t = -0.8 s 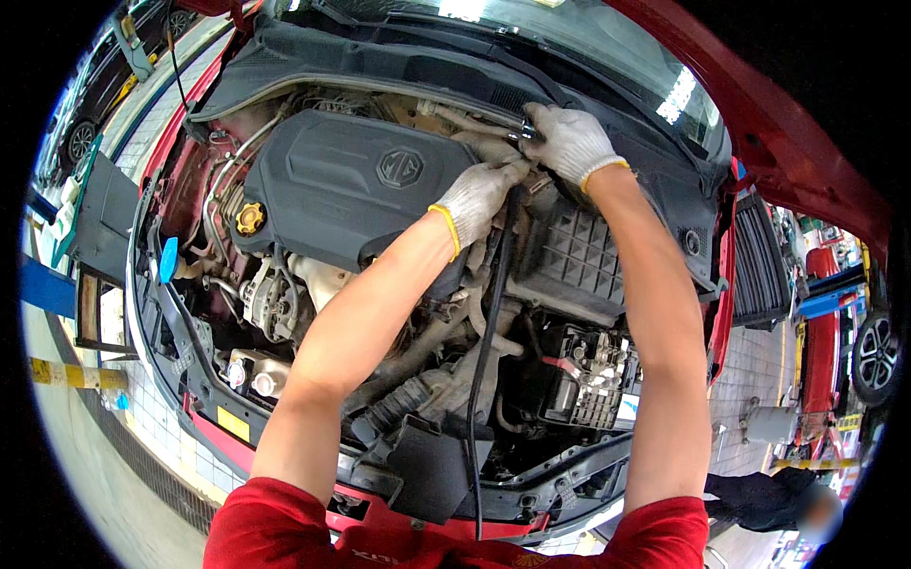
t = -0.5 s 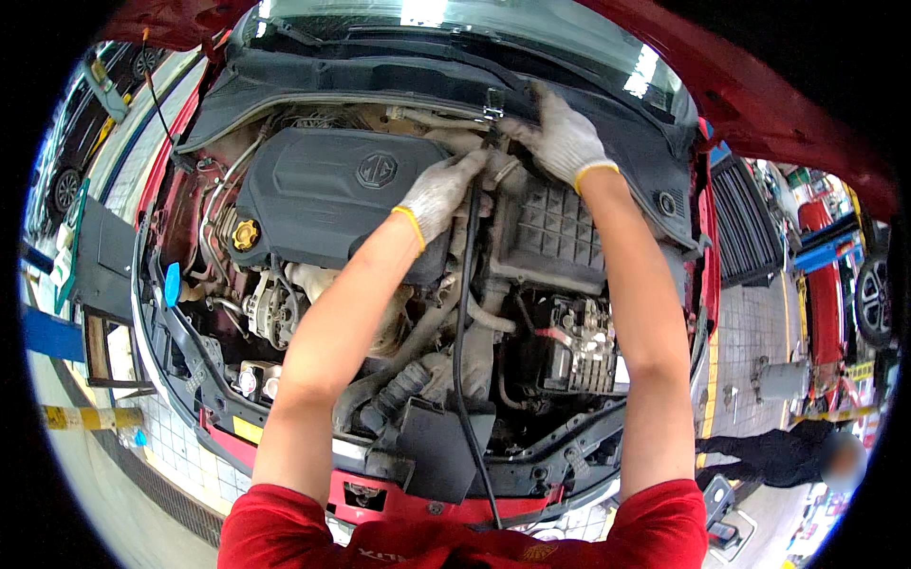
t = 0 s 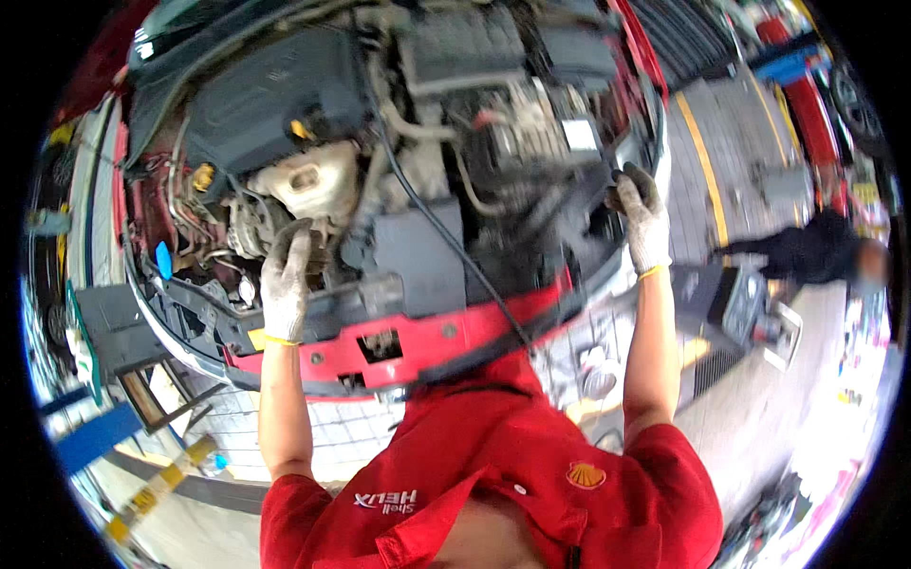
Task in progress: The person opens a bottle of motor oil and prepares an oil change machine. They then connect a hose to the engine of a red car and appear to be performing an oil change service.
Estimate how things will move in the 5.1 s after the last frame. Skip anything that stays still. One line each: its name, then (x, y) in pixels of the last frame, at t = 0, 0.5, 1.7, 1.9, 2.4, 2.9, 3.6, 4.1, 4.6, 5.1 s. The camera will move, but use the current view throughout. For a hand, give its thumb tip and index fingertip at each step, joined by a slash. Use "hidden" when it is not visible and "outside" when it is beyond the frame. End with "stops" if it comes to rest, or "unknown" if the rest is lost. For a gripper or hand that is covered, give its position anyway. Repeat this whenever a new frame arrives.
left hand: (303, 229)/(309, 219) (483, 352)/(484, 342) (434, 457)/(432, 450) (386, 485)/(388, 480) (386, 537)/(388, 535) (287, 505)/(291, 500) (128, 384)/(132, 381) (87, 287)/(92, 285) (70, 235)/(75, 234) unknown
right hand: (625, 184)/(626, 170) (605, 401)/(603, 400) (546, 439)/(547, 444) (509, 429)/(512, 427) (394, 454)/(402, 454) (279, 406)/(289, 405) (191, 334)/(197, 331) (172, 298)/(175, 303) (105, 198)/(110, 198) (133, 216)/(137, 215)

